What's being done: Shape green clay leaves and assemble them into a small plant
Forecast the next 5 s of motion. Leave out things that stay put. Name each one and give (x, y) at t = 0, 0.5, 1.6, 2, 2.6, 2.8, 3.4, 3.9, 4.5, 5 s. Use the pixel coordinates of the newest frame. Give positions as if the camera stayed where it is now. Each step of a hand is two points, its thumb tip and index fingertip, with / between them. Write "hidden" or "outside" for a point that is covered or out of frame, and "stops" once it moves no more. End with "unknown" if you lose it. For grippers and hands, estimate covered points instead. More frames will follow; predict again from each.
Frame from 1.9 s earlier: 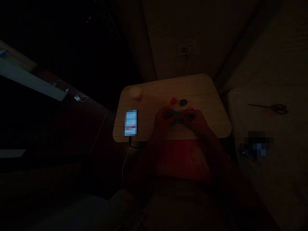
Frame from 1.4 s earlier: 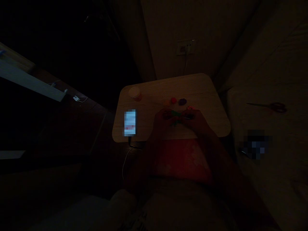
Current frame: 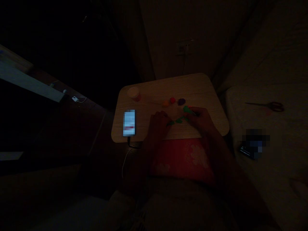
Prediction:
green clay leaf cluster: (187, 110) (186, 112) (182, 113) (178, 114) (170, 108) (168, 107) (167, 108) (172, 110) (176, 110) (176, 112)
light blue sculpting tool: (194, 114) (194, 115) (192, 115) (190, 115) (185, 116) (184, 119) (184, 119) (189, 112) (189, 113) (191, 110)
small green clay leaf: (170, 123) (170, 118) (174, 116) hidden hidden hidden hidden hidden hidden hidden
small green clay leaf: (179, 121) (179, 121) (179, 121) (179, 121) (179, 121) (179, 121) (179, 121) (177, 116) (180, 115) hidden
left hand: (170, 125)/(172, 123) (177, 120)/(176, 119) (185, 119)/(177, 118) (183, 121)/(175, 115) (174, 114)/(170, 107) (171, 112)/(168, 107) (171, 113)/(167, 108) (176, 116)/(173, 110) (180, 118)/(175, 110) (179, 119)/(171, 109)
right hand: (182, 113)/(185, 114) (183, 117)/(184, 117) (180, 116)/(183, 117) (178, 118)/(181, 118) (184, 116)/(180, 114) (179, 121)/(179, 117) (180, 121)/(180, 120) (181, 116)/(181, 115) (179, 117)/(183, 116) (182, 114)/(189, 116)

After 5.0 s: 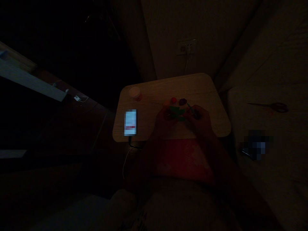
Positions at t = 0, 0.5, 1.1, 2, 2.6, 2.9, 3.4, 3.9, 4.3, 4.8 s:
light blue sculpting tool: (192, 110) (195, 110) (197, 109) (197, 113) hidden hidden hidden hidden hidden (191, 117)
left hand: (180, 119)/(173, 109) (182, 122)/(176, 109) (182, 117)/(179, 118) (169, 120)/(172, 116) (171, 127)/(176, 121) (171, 127)/(176, 121) (169, 125)/(174, 119) (168, 125)/(174, 119) (168, 125)/(174, 119) (165, 124)/(166, 109)
right hand: (183, 114)/(190, 116) (185, 114)/(187, 114) (187, 113)/(189, 110) (187, 112)/(187, 110) (181, 117)/(172, 113) (182, 118)/(172, 113) (181, 117)/(174, 110) (181, 119)/(173, 113) (181, 118)/(173, 113) (189, 115)/(181, 107)

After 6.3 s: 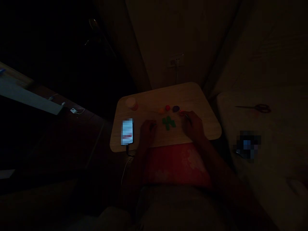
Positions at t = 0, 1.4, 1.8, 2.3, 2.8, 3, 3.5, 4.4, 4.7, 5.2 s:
light blue sculpting tool: (187, 118) (186, 120) (187, 120) (186, 122) (187, 122) (188, 122) (194, 123) stops
thin green clay stem: (152, 126) (151, 128) (151, 128) (149, 129) (151, 129) (157, 131) (170, 131) stops
left hand: (155, 126)/(156, 122) (157, 125)/(157, 124) (154, 125)/(157, 126) (157, 127)/(154, 129) (157, 125)/(156, 127) (164, 129)/(162, 130) (173, 132)/(174, 129) (172, 132)/(172, 137) (170, 130)/(170, 136) (174, 134)/(176, 130)
right hand: (185, 118)/(179, 113) (183, 121)/(178, 118) (183, 119)/(180, 116) (185, 124)/(181, 119) (187, 123)/(183, 119) (178, 127)/(175, 123) (174, 129)/(173, 130) (172, 133)/(171, 132) (173, 132)/(172, 133) (174, 131)/(174, 134)

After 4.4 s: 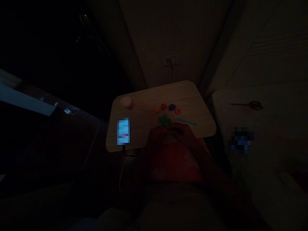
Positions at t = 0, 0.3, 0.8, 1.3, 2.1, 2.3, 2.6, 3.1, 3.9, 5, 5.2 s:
thin green clay stem: (168, 130) (167, 130) (168, 130) (168, 128) (167, 129) (167, 128) (167, 123) stops
left hand: (169, 131)/(169, 135) (166, 129)/(166, 134) (170, 132)/(172, 129) (169, 131)/(169, 127) (168, 131)/(169, 128) (167, 129)/(168, 127) (166, 122)/(167, 122) (166, 123)/(167, 122) (168, 125)/(168, 122) (167, 126)/(168, 125) (168, 126)/(169, 126)
right hand: (169, 132)/(167, 131) (169, 131)/(168, 131) (170, 129)/(170, 132) (170, 128)/(169, 130) (169, 130)/(168, 129) (169, 128)/(167, 128) (168, 122)/(167, 123) (169, 123)/(168, 124) (169, 123)/(169, 124) (169, 125)/(168, 125) (169, 124)/(170, 128)

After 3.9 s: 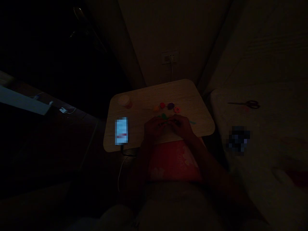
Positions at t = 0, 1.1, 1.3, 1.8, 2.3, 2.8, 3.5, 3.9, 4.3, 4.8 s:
left hand: (166, 124)/(167, 121) (166, 125)/(167, 124) (166, 125)/(168, 125) (166, 124)/(167, 127) (165, 123)/(166, 122) (165, 125)/(166, 129) (162, 121)/(162, 119) (164, 122)/(165, 120) (166, 123)/(166, 122) (167, 123)/(166, 123)
right hand: (168, 122)/(168, 123) (168, 124)/(167, 124) (168, 123)/(168, 127) (168, 121)/(170, 130) (169, 121)/(169, 122) (172, 119)/(175, 129) (172, 119)/(172, 118) (170, 121)/(170, 119) (168, 121)/(167, 120) (168, 121)/(168, 121)

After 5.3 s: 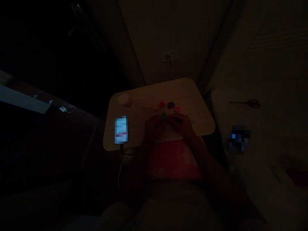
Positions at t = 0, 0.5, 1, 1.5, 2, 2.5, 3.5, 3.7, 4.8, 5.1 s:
left hand: (166, 122)/(165, 121) (163, 121)/(165, 120) (165, 121)/(165, 122) (163, 120)/(163, 117) (162, 120)/(163, 117) (161, 119)/(163, 117) (161, 120)/(163, 119) (161, 121)/(163, 119) (162, 118)/(162, 117) (162, 117)/(163, 118)
right hand: (168, 120)/(167, 119) (168, 120)/(167, 119) (167, 121)/(165, 120) (167, 119)/(165, 117) (167, 116)/(162, 115) (167, 117)/(163, 116) (166, 119)/(161, 112) stops

